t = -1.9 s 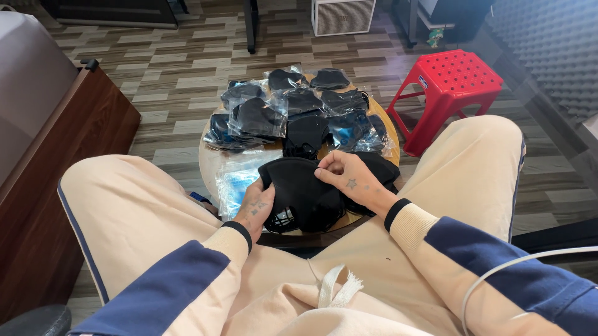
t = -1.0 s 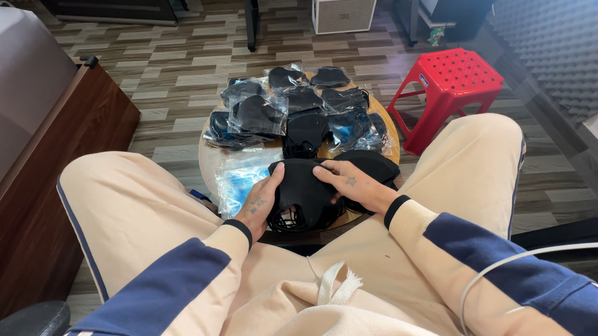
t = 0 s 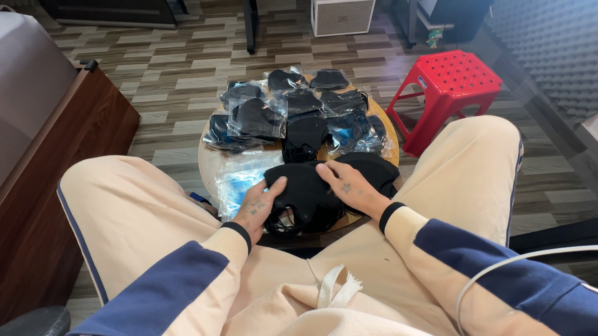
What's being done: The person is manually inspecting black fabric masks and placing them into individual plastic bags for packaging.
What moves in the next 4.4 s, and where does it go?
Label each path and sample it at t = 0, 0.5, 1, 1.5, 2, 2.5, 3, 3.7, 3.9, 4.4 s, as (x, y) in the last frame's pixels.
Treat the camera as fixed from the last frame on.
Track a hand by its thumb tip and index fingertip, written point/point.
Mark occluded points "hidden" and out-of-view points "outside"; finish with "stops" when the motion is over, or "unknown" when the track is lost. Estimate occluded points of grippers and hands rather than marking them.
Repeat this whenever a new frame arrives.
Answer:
stack of black fabric masks: (299, 189) (283, 190) (283, 190) (283, 189) (272, 184) (290, 185) (302, 187) (304, 183) stops
black fabric mask: hidden (322, 188) (322, 188) (326, 183) (328, 181) (307, 194) (304, 189) hidden hidden hidden
left hand: (285, 176)/(275, 176) (276, 170)/(257, 175) (275, 171)/(256, 175) (274, 172)/(255, 175) (260, 170)/(242, 174) (281, 167)/(270, 164) (275, 161)/(283, 165) (270, 161)/(281, 151) (271, 161)/(283, 156) (300, 177)/(292, 172)
right hand: (320, 164)/(318, 175) (329, 195)/(329, 190) (337, 183)/(335, 177) (342, 168)/(343, 162) (352, 156)/(349, 153) (319, 173)/(320, 174) (320, 164)/(325, 170) (318, 161)/(315, 175) (318, 163)/(316, 177) (315, 161)/(315, 172)

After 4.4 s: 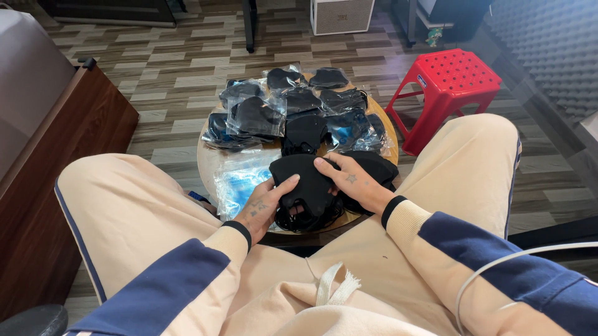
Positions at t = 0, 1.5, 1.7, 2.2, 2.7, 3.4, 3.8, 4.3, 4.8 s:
stack of black fabric masks: (303, 180) (273, 179) (274, 178) (297, 190) (293, 187) (307, 188) (303, 184) (305, 182) (307, 188)
black fabric mask: hidden (327, 179) (323, 183) (306, 188) (303, 190) (307, 188) hidden hidden hidden
left hand: (299, 176)/(292, 171) (269, 169)/(249, 172) (267, 172)/(255, 172) (296, 180)/(287, 176) (283, 177)/(280, 168) (295, 151)/(294, 164) (271, 153)/(287, 149) (275, 153)/(288, 147) (286, 157)/(289, 154)
right hand: (315, 159)/(315, 171) (349, 162)/(344, 155) (338, 167)/(332, 157) (320, 173)/(321, 168) (317, 172)/(316, 168) (318, 168)/(322, 163) (320, 162)/(313, 175) (320, 161)/(312, 172) (315, 160)/(313, 172)

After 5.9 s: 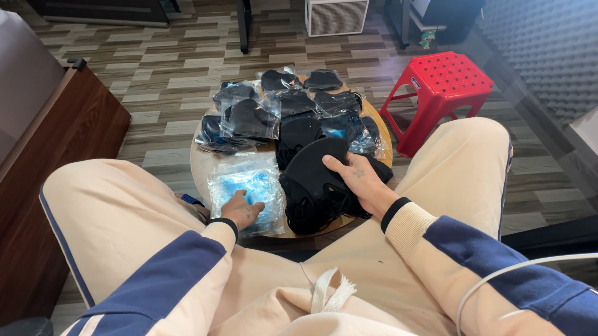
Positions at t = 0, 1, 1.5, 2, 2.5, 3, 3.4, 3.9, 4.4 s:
stack of black fabric masks: (316, 171) (316, 172) (316, 172) (315, 171) (317, 169) (323, 119) (326, 127) (325, 147) (307, 166)
clear plastic bag: (247, 189) (247, 192) (248, 192) (249, 191) (247, 179) (277, 168) (290, 169) (306, 169) (307, 170)
left hand: (262, 202)/(242, 192) (240, 194)/(224, 194) (227, 186)/(211, 188) (245, 180)/(227, 182) (244, 162)/(231, 161) (282, 146)/(276, 146) (295, 160)/(289, 155) (310, 165)/(303, 159) (312, 169)/(307, 162)
right hand: (319, 156)/(331, 156) (319, 159)/(330, 157) (319, 159)/(329, 157) (319, 159)/(328, 158) (321, 156)/(326, 153) (322, 106)/(323, 98) (323, 117)/(322, 111) (316, 148)/(312, 139) (317, 170)/(314, 164)

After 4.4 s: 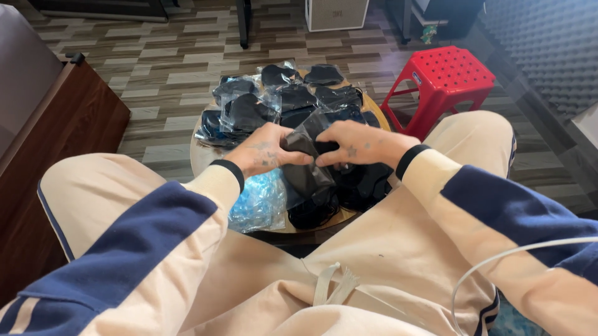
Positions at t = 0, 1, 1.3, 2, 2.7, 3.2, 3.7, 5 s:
stack of black fabric masks: (308, 159) (302, 148) (300, 144) (280, 103) (356, 62) hidden hidden hidden
clear plastic bag: (308, 163) (303, 148) (304, 141) (278, 99) (347, 61) hidden hidden hidden
left hand: (313, 162)/(308, 155) (294, 141)/(287, 137) (302, 130)/(295, 131) (255, 97)/(259, 106) (344, 105)/(340, 94) (260, 136)/(252, 135) (250, 151)/(245, 152) (265, 157)/(260, 158)
right hand: (319, 163)/(316, 157) (321, 140)/(320, 138) (315, 131)/(320, 127) (330, 135)/(327, 141) (383, 88)/(381, 89) unknown

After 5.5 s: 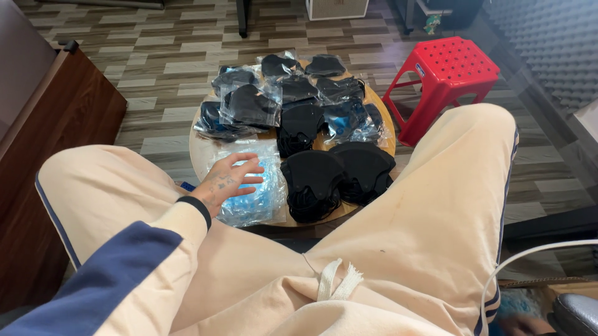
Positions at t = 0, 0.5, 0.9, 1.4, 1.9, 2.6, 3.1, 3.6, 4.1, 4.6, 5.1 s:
small bunch of black fabric masks: (313, 176) (313, 176) (313, 176) (313, 176) (314, 171) (271, 178) (277, 185) (276, 185) (264, 175) (289, 185) (298, 178)
black fabric mask: hidden hidden hidden hidden hidden (314, 176) (314, 176) (319, 171) (320, 174) (297, 186) (298, 178)
left hand: (260, 160)/(255, 160) (223, 139)/(221, 174) (242, 148)/(230, 178) (244, 152)/(243, 181) (256, 157)/(261, 180) (267, 167)/(258, 174) (265, 178)/(258, 184) (265, 176)/(253, 183) (252, 161)/(247, 173) (287, 164)/(279, 170) (287, 149)/(282, 162)

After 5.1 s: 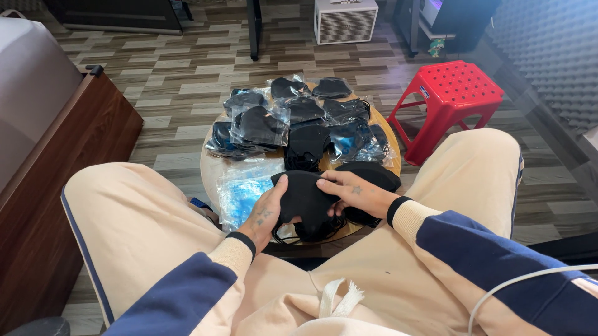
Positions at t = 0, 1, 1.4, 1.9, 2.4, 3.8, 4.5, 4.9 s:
small bunch of black fabric masks: (304, 196) (293, 196) (282, 194) (284, 196) (279, 193) (307, 198) (310, 198) (282, 196)
black fabric mask: hidden hidden (321, 196) (321, 196) (329, 182) (308, 198) (310, 198) hidden
left hand: (293, 169)/(289, 181) (284, 178)/(283, 188) (273, 178)/(264, 188) (276, 180)/(269, 187) (269, 178)/(262, 188) (282, 167)/(295, 170) (301, 175)/(307, 180) (273, 181)/(265, 188)
right hand: (318, 182)/(316, 192) (323, 182)/(322, 192) (333, 203)/(333, 198) (340, 192)/(341, 181) (348, 174)/(346, 169) (321, 178)/(319, 187) (319, 174)/(317, 187) (327, 192)/(324, 193)

